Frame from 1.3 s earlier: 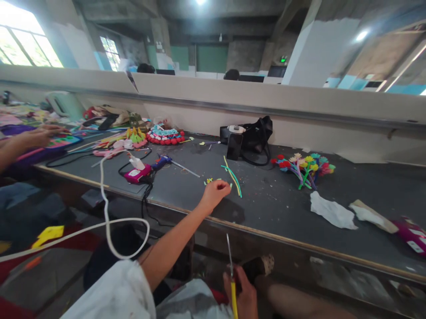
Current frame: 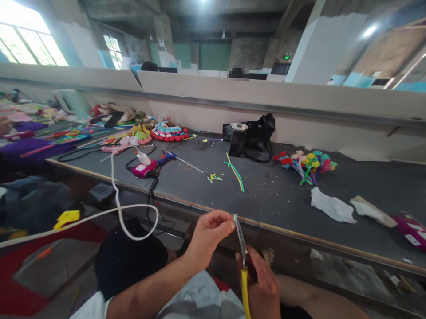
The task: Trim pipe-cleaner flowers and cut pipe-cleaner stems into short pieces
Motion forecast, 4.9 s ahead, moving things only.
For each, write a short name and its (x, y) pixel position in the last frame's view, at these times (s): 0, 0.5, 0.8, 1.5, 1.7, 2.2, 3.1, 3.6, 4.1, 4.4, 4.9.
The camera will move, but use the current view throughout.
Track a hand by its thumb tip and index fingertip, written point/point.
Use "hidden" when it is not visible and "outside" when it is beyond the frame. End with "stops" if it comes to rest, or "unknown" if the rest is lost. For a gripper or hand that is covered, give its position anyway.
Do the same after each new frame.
yellow-handled scissors: (244, 264) (252, 269) (258, 266) (260, 252) (256, 254) (240, 265) (240, 267) (240, 266) (245, 272) (262, 275) (265, 268)
short green pipe-cleaner piece: (235, 217) (236, 242) (235, 238) (235, 230) (234, 228) (234, 215) (234, 218) (235, 218) (233, 221) (239, 250) (239, 261)
left hand: (237, 225)/(233, 227) (229, 245)/(232, 248) (233, 263)/(236, 266) (237, 253)/(234, 254) (235, 236)/(230, 237) (233, 223)/(230, 225) (236, 225)/(231, 227) (236, 226)/(231, 228) (234, 227)/(230, 230) (232, 251)/(239, 259) (240, 259)/(238, 264)
right hand: (240, 260)/(243, 248) (241, 264)/(244, 253) (244, 260)/(249, 249) (244, 243)/(247, 235) (243, 245)/(248, 235) (235, 259)/(239, 248) (235, 262)/(238, 252) (237, 261)/(238, 251) (237, 264)/(239, 254) (245, 264)/(250, 250) (248, 256)/(250, 247)

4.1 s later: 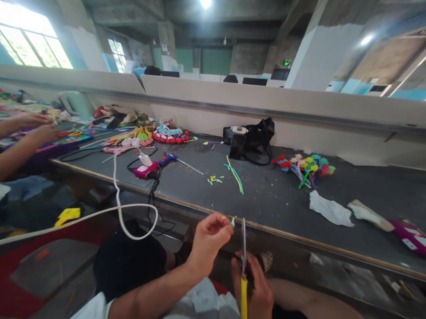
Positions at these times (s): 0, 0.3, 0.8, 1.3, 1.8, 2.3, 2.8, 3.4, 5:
yellow-handled scissors: (244, 273) (261, 276) (264, 269) (259, 257) (238, 269) (238, 273) (239, 274) (239, 274) hidden
short green pipe-cleaner piece: (233, 222) (238, 250) (238, 261) (237, 245) (232, 223) (233, 223) (234, 224) (234, 224) hidden
left hand: (234, 227)/(229, 230) (232, 252)/(238, 259) (239, 259)/(237, 264) (237, 248)/(231, 249) (232, 228)/(229, 230) (233, 228)/(229, 231) (235, 227)/(232, 232) (235, 228)/(231, 233) (231, 167)/(229, 164)
right hand: (236, 264)/(238, 255) (244, 264)/(249, 251) (247, 256)/(249, 248) (242, 247)/(248, 238) (232, 262)/(236, 251) (230, 266)/(234, 254) (230, 265)/(233, 255) (231, 264)/(230, 258) unknown

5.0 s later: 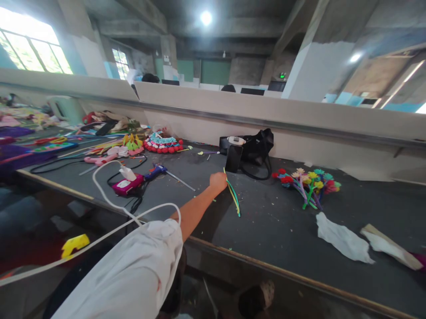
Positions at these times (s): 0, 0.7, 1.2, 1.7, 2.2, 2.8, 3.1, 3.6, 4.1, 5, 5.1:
short green pipe-cleaner piece: hidden hidden (203, 284) hidden hidden (201, 300) (201, 300) (203, 298) (203, 301) (207, 316) (208, 317)
left hand: (228, 183)/(225, 178) (228, 183)/(226, 180) (204, 290)/(196, 279) outside outside (201, 317)/(200, 307) (203, 317)/(200, 312) (204, 318)/(201, 315) outside outside outside

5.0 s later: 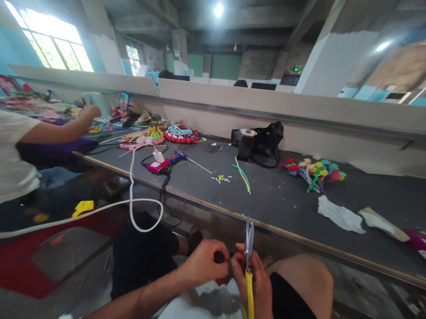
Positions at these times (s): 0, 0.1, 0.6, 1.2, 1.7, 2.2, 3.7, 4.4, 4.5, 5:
yellow-handled scissors: (248, 267) (250, 266) (255, 258) (237, 269) (237, 269) (245, 269) (254, 261) (238, 270) stops
short green pipe-cleaner piece: (231, 236) (231, 237) (232, 243) (228, 223) (229, 223) (231, 230) (233, 253) (229, 224) stops
left hand: (228, 264)/(229, 266) (228, 264)/(229, 265) (227, 246)/(227, 251) (229, 229)/(227, 231) (230, 229)/(229, 231) (231, 239)/(229, 242) (227, 255)/(228, 257) (231, 229)/(229, 231) stops
right hand: (236, 260)/(238, 248) (238, 258)/(239, 249) (240, 252)/(241, 243) (231, 263)/(232, 252) (233, 263)/(233, 252) (236, 262)/(236, 254) (241, 253)/(244, 246) (233, 264)/(236, 252) (233, 263)/(236, 252) (234, 265)/(232, 256)

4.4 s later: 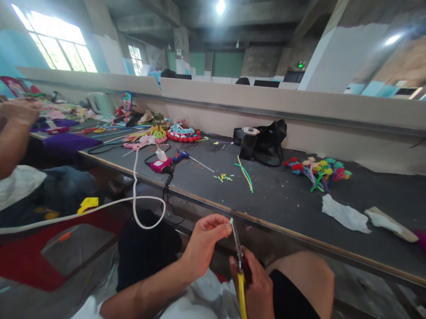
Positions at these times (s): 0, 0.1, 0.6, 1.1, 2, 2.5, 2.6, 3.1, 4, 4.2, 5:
yellow-handled scissors: (240, 268) (240, 268) (240, 268) (258, 262) (265, 251) (261, 253) (253, 262) (239, 269) (239, 270) (241, 268) (238, 265)
short green pipe-cleaner piece: (231, 222) (231, 222) (232, 221) (232, 234) (242, 247) (238, 238) (233, 228) (231, 222) (232, 222) (231, 223) (223, 178)
left hand: (233, 227)/(231, 229) (233, 227)/(231, 228) (232, 228)/(230, 230) (233, 241)/(230, 244) (231, 243)/(235, 246) (235, 241)/(234, 244) (235, 233)/(231, 236) (232, 226)/(230, 228) (233, 228)/(230, 230) (233, 228)/(230, 229) (223, 182)/(223, 184)
right hand: (235, 261)/(238, 250) (235, 261)/(238, 250) (236, 263)/(234, 253) (241, 253)/(245, 242) (249, 243)/(252, 239) (245, 245)/(249, 237) (241, 251)/(246, 241) (233, 260)/(236, 250) (234, 265)/(234, 254) stops

